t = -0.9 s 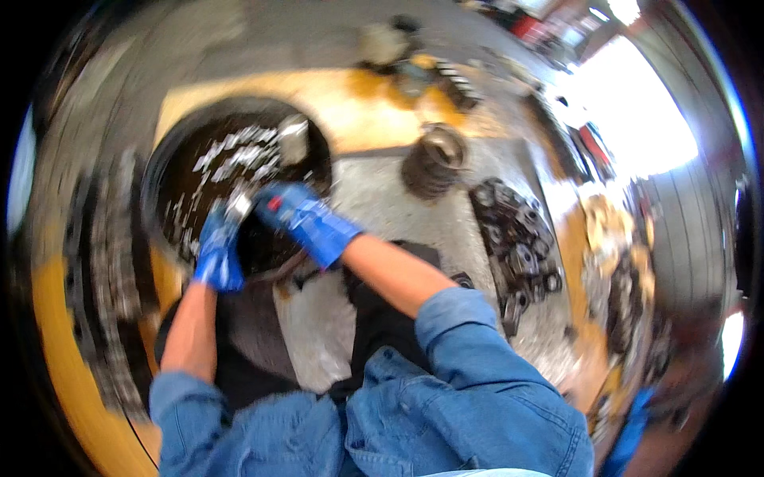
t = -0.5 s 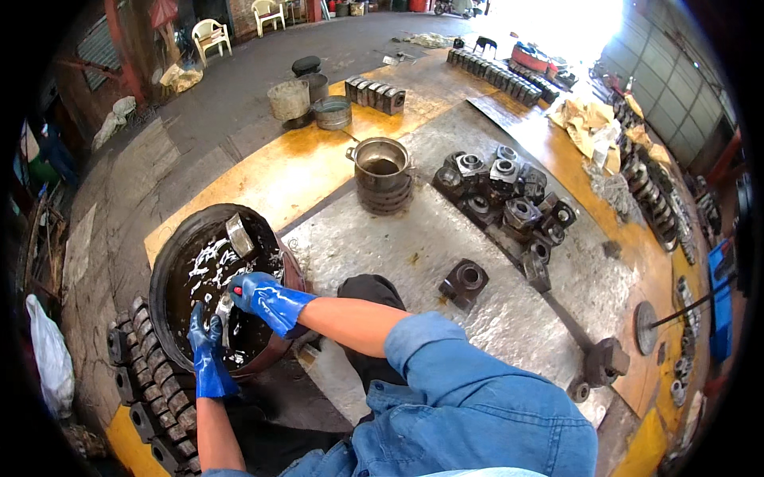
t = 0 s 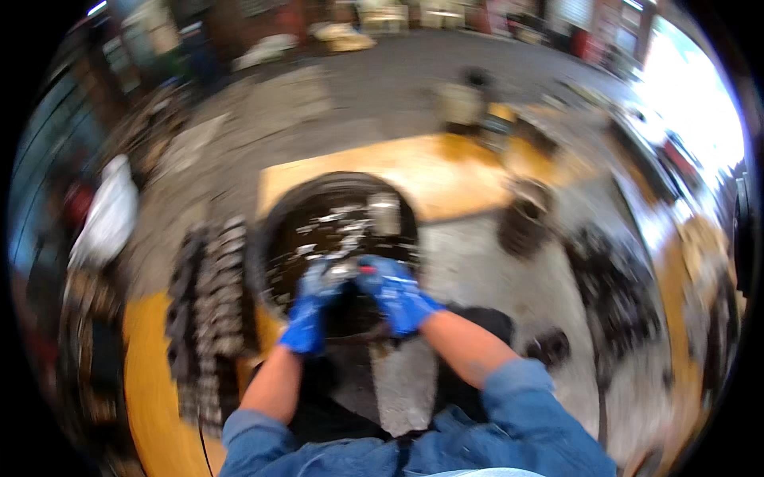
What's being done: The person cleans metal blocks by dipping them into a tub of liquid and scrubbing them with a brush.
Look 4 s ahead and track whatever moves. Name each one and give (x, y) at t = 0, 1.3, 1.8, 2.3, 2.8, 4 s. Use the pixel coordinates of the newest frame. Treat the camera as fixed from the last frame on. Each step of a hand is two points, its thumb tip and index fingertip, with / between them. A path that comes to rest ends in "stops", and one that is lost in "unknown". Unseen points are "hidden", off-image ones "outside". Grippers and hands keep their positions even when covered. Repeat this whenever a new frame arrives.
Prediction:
red-handled brush: (364, 271) (339, 278) (338, 282) (352, 282) (354, 287) (337, 287)
left hand: (347, 272)/(342, 260) (335, 274)/(342, 275) (336, 276)/(341, 276) (343, 269)/(350, 275) (352, 299)/(352, 284) (335, 276)/(338, 278)
right hand: (359, 278)/(359, 270) (341, 282)/(343, 274) (340, 286)/(340, 278) (346, 281)/(346, 274) (350, 287)/(348, 281) (342, 292)/(338, 280)

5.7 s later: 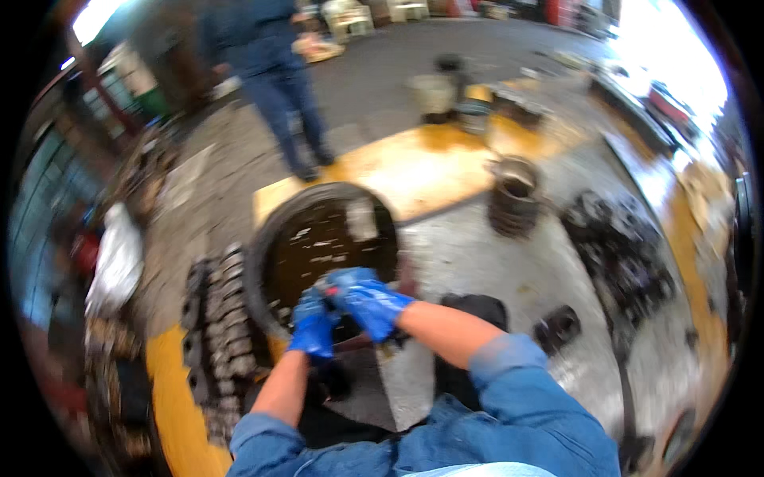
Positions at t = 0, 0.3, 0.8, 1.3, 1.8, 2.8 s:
red-handled brush: (331, 291) (335, 285) (346, 282) (336, 284) (328, 288) (335, 291)
left hand: (338, 308)/(328, 286) (341, 313)/(319, 278) (338, 331)/(314, 277) (337, 318)/(317, 287) (324, 304)/(315, 283) (322, 292)/(317, 285)

